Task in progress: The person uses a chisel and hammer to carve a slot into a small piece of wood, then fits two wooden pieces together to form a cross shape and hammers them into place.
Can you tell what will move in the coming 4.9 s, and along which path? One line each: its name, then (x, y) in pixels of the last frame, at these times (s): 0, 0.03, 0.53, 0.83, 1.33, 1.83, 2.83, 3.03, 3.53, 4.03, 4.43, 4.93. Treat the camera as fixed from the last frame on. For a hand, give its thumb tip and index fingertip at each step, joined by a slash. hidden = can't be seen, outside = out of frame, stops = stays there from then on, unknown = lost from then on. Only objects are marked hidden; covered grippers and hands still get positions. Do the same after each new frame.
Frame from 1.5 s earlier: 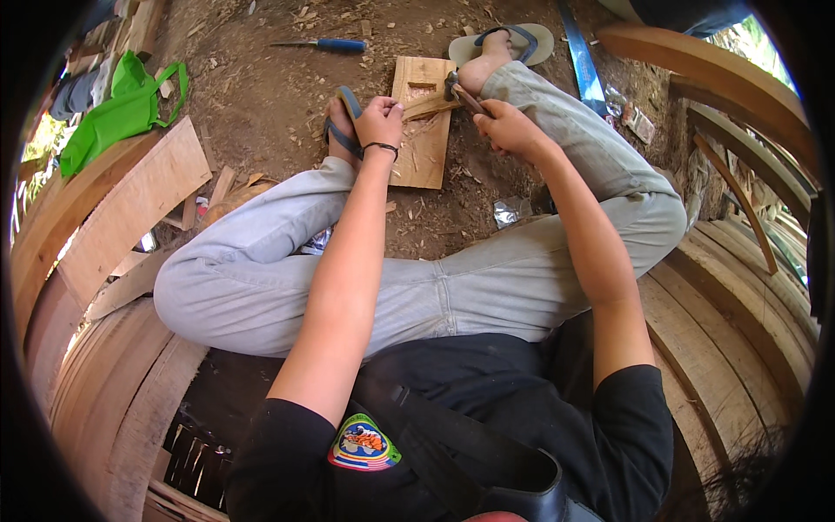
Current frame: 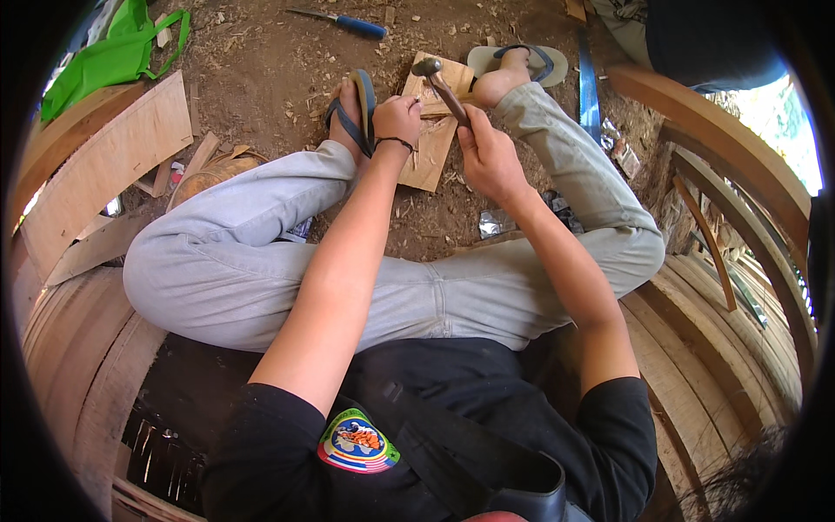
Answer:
ball-peen hammer with wooden handle: (446, 95) (447, 99) (453, 89) (477, 79) (458, 106) (428, 132) (440, 165) (441, 173) (402, 142) (461, 101) (472, 90) (454, 115)
thick split wooden stick: (437, 107) (438, 107) (439, 104) (441, 105) (418, 108) stops
left hand: (421, 102)/(415, 100) (420, 102)/(414, 100) (423, 100)/(417, 99) (423, 108)/(415, 104) (255, 140)/(249, 113) (394, 134)/(381, 95) (417, 186)/(376, 159) (422, 188)/(384, 165) (365, 116)/(357, 107) (297, 118)/(276, 83) (302, 122)/(279, 92) (292, 127)/(267, 99)
right hand: (460, 131)/(464, 115) (459, 131)/(462, 115) (459, 127)/(464, 109) (478, 112)/(485, 102) (470, 131)/(461, 135) (442, 163)/(441, 173) (437, 187)/(447, 179) (430, 185)/(448, 173) (437, 189)/(433, 203) (485, 137)/(482, 137) (489, 136)/(486, 140) (486, 139)/(492, 144)

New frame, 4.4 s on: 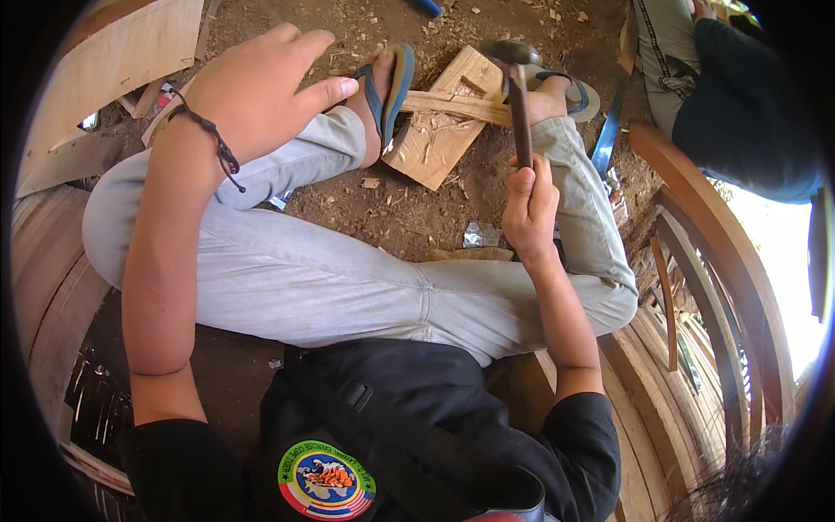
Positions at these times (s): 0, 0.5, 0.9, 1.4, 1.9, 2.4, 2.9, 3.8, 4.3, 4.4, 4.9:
ball-peen hammer with wooden handle: (519, 111) (486, 125) (519, 109) (523, 122) (508, 103) (569, 80) (664, 159) (649, 144) (546, 100) (502, 114) (497, 109)
thick split wooden stick: (453, 106) (453, 106) (453, 106) (453, 106) (453, 106) (453, 106) (464, 96) (385, 7) (376, 28) (378, 28) (463, 28)
left hand: (337, 85)/(317, 40) (323, 87)/(300, 44) (332, 80)/(307, 41) (317, 87)/(296, 50) (332, 71)/(308, 29) (377, 115)/(372, 86) (412, 94)/(410, 74) (388, 27)/(367, 31) (377, 58)/(373, 62) (381, 60)/(376, 64) (455, 61)/(424, 52)
right hand: (523, 163)/(513, 163) (511, 161)/(512, 166) (522, 157)/(520, 160) (511, 157)/(514, 155) (511, 149)/(511, 155) (564, 125)/(536, 130) (645, 186)/(619, 177) (640, 160)/(616, 147) (541, 133)/(541, 137) (514, 141)/(521, 144) (508, 142)/(518, 145)

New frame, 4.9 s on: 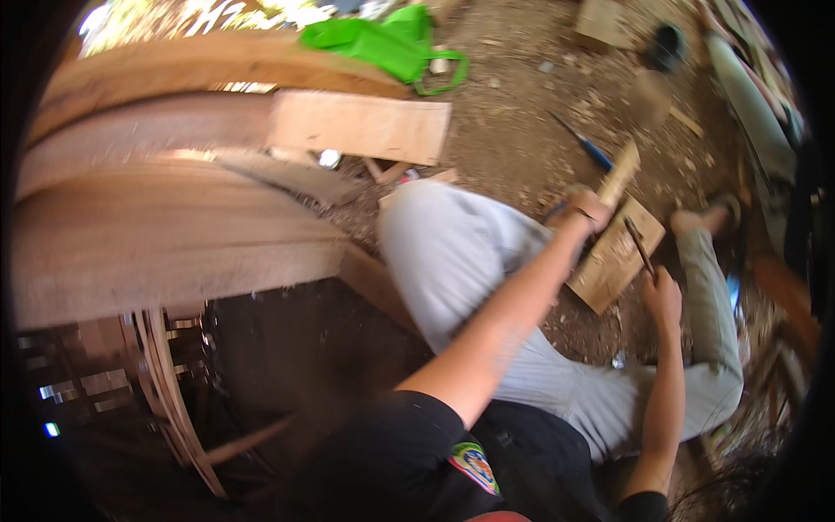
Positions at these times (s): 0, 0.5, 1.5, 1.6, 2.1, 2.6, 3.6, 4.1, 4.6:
ball-peen hammer with wooden handle: (641, 248) hidden hidden hidden hidden (738, 273) (640, 248) (691, 242) (672, 225)
thick split wooden stick: (616, 180) (693, 192) (688, 237) (688, 238) (693, 230) (738, 255) (636, 231) (613, 234) (620, 234)
flat wooden slat: (424, 184) (424, 184) (409, 197) (408, 201) (366, 210) (635, 250) (624, 238) stops
left hand: (611, 208)/(590, 201) (689, 230)/(682, 227) (386, 221)/(377, 203) (383, 224)/(376, 206) (349, 251)/(335, 238) (603, 270)/(593, 243) (617, 250)/(615, 259) (602, 248)/(597, 257) (606, 248)/(598, 257)
right hand: (647, 275)/(655, 278) (689, 254)/(672, 264) (682, 267)/(677, 262) (680, 266)/(676, 264) (677, 257)/(679, 256) (725, 267)/(723, 273) (617, 259)/(620, 270) (680, 255)/(662, 262) (664, 253)/(647, 265)

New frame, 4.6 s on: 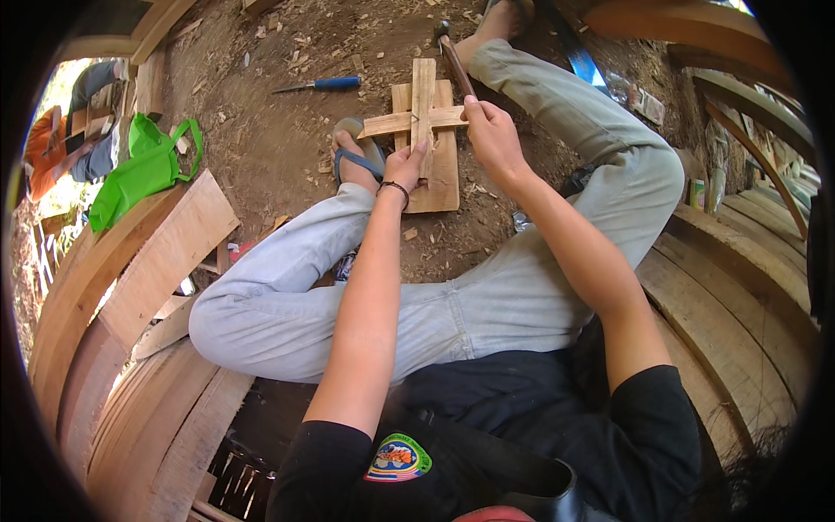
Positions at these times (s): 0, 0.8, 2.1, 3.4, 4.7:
ball-peen hammer with wooden handle: (457, 67) (443, 110) (432, 120) (456, 114) (458, 44)
thick split wooden stick: (423, 117) (430, 111) (435, 107) stops
left hand: (423, 139)/(428, 152) (435, 134)/(429, 156) (446, 134)/(446, 155) stops
right hand: (470, 100)/(467, 124) (468, 142)/(476, 155) (460, 152)/(476, 158) (481, 140)/(503, 149) (452, 127)/(472, 135)

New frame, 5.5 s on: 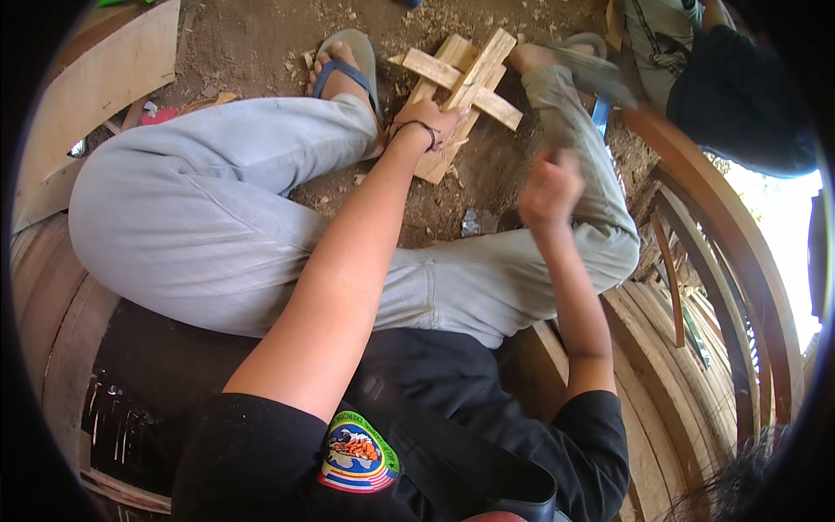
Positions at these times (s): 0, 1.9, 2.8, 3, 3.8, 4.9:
ball-peen hammer with wooden handle: (574, 111) (504, 117) (631, 87) (494, 124) (511, 105) (554, 108)
right hand: (543, 156)/(538, 164) (523, 152)/(533, 166) (577, 135)/(561, 147) (509, 152)/(520, 169) (524, 148)/(531, 166) (550, 157)/(534, 167)

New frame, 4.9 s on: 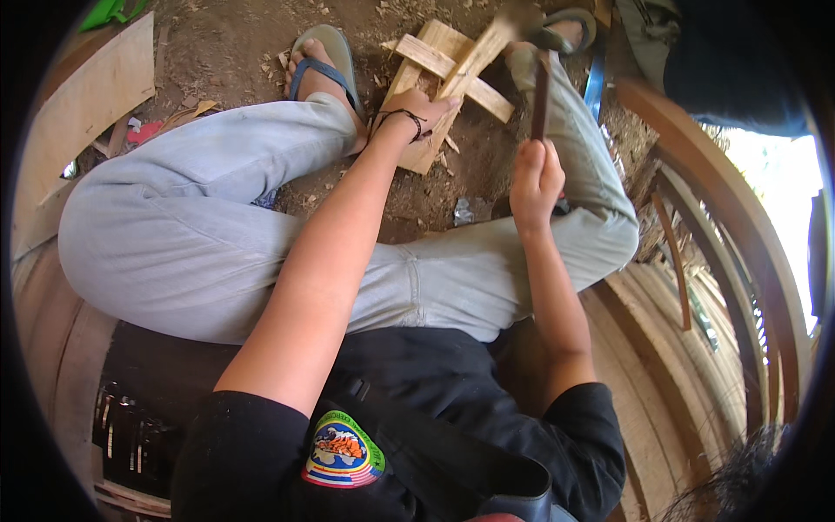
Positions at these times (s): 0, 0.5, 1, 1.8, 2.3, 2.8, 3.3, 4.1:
ball-peen hammer with wooden handle: (540, 91) (537, 82) (568, 89) (639, 155) (571, 110) (561, 114) (485, 107) (454, 75)
thick split wooden stick: (472, 65) (440, 47) (450, 47) (436, 57) (468, 74) (443, 51) (430, 51) (434, 52)
flat wooden slat: (455, 77) (426, 53) (427, 56) (421, 54) (453, 47) (420, 56) (409, 60) (409, 60)
left hand: (458, 102)/(427, 121) (414, 66)/(388, 67) (408, 83)/(390, 62) (402, 54)/(389, 71) (449, 58)/(435, 85) (416, 82)/(391, 79) (407, 76)/(386, 88) (407, 76)/(391, 92)
right hand: (538, 144)/(523, 155) (532, 125)/(517, 136) (555, 144)/(542, 151) (594, 215)/(554, 213) (551, 173)/(527, 179) (549, 180)/(526, 182) (496, 160)/(491, 170) (477, 121)/(484, 136)

